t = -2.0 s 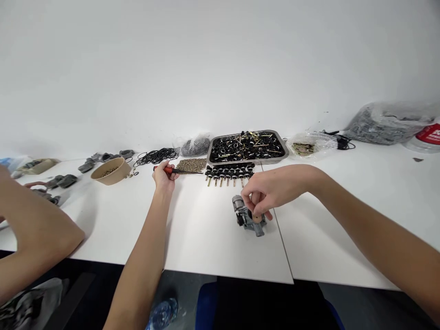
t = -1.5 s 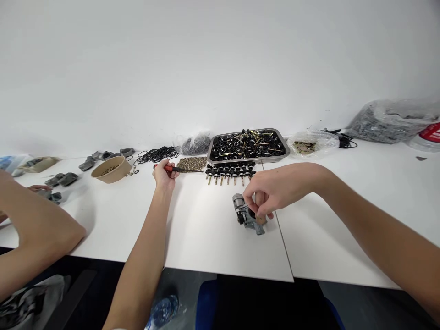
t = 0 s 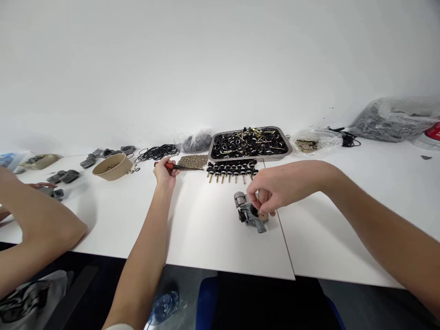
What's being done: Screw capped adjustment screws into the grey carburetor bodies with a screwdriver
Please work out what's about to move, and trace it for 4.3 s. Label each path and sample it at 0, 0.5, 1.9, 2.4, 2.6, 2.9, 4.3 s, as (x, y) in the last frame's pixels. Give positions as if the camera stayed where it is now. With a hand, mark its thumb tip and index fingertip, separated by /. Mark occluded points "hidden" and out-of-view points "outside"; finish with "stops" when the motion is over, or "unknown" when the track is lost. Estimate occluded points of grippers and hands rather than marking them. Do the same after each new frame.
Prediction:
round brass valve plate: (263, 216) (265, 220) (263, 217) (262, 214) (261, 204) (256, 214) (258, 211)
right hand: (266, 215)/(266, 212) (271, 220)/(271, 216) (269, 215)/(267, 214) (264, 213)/(265, 210) (261, 208)/(264, 202) (257, 212)/(260, 210) (261, 208)/(262, 208)

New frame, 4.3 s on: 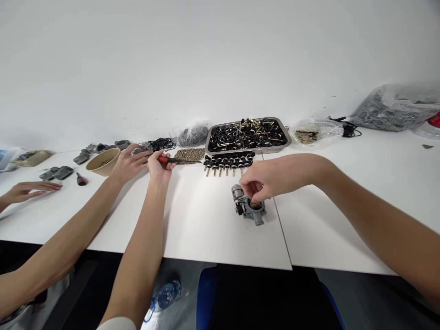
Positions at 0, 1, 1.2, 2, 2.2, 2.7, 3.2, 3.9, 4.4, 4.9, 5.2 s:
red and black screwdriver: (171, 160) (171, 160) (171, 160) (171, 160) (169, 159) (187, 158) (193, 160) (195, 159) (186, 156) (181, 155) (179, 147)
left hand: (165, 151)/(161, 156) (163, 151)/(160, 156) (164, 151)/(161, 156) (163, 151)/(161, 156) (162, 151)/(159, 155) (178, 147)/(174, 153) (185, 148)/(181, 155) (189, 142)/(185, 154) (179, 142)/(174, 153) (172, 141)/(167, 152) (163, 119)/(162, 141)
right hand: (258, 201)/(259, 201) (260, 199)/(260, 205) (260, 200)/(258, 202) (254, 204)/(253, 196) (244, 198)/(248, 194) (226, 168)/(226, 162) (226, 170)/(229, 170) (228, 175)/(231, 176) (261, 201)/(229, 181) (253, 228)/(231, 204) (252, 226)/(238, 206)

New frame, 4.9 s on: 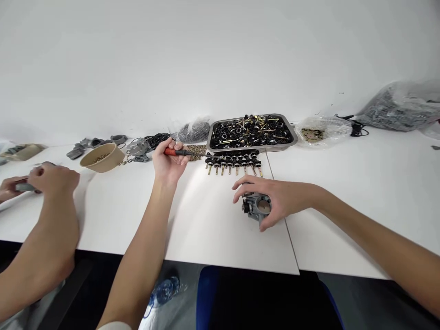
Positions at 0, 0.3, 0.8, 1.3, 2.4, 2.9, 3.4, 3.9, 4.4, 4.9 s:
red and black screwdriver: (183, 152) (182, 143) hidden hidden (260, 149) (284, 149) (293, 149) (288, 156) (294, 158) (294, 162)
left hand: (173, 137)/(168, 149) (165, 112)/(164, 136) unknown
right hand: (261, 231)/(236, 205) (259, 228)/(244, 207) (255, 226)/(242, 211) (254, 227)/(243, 212) (252, 225)/(241, 209) stops

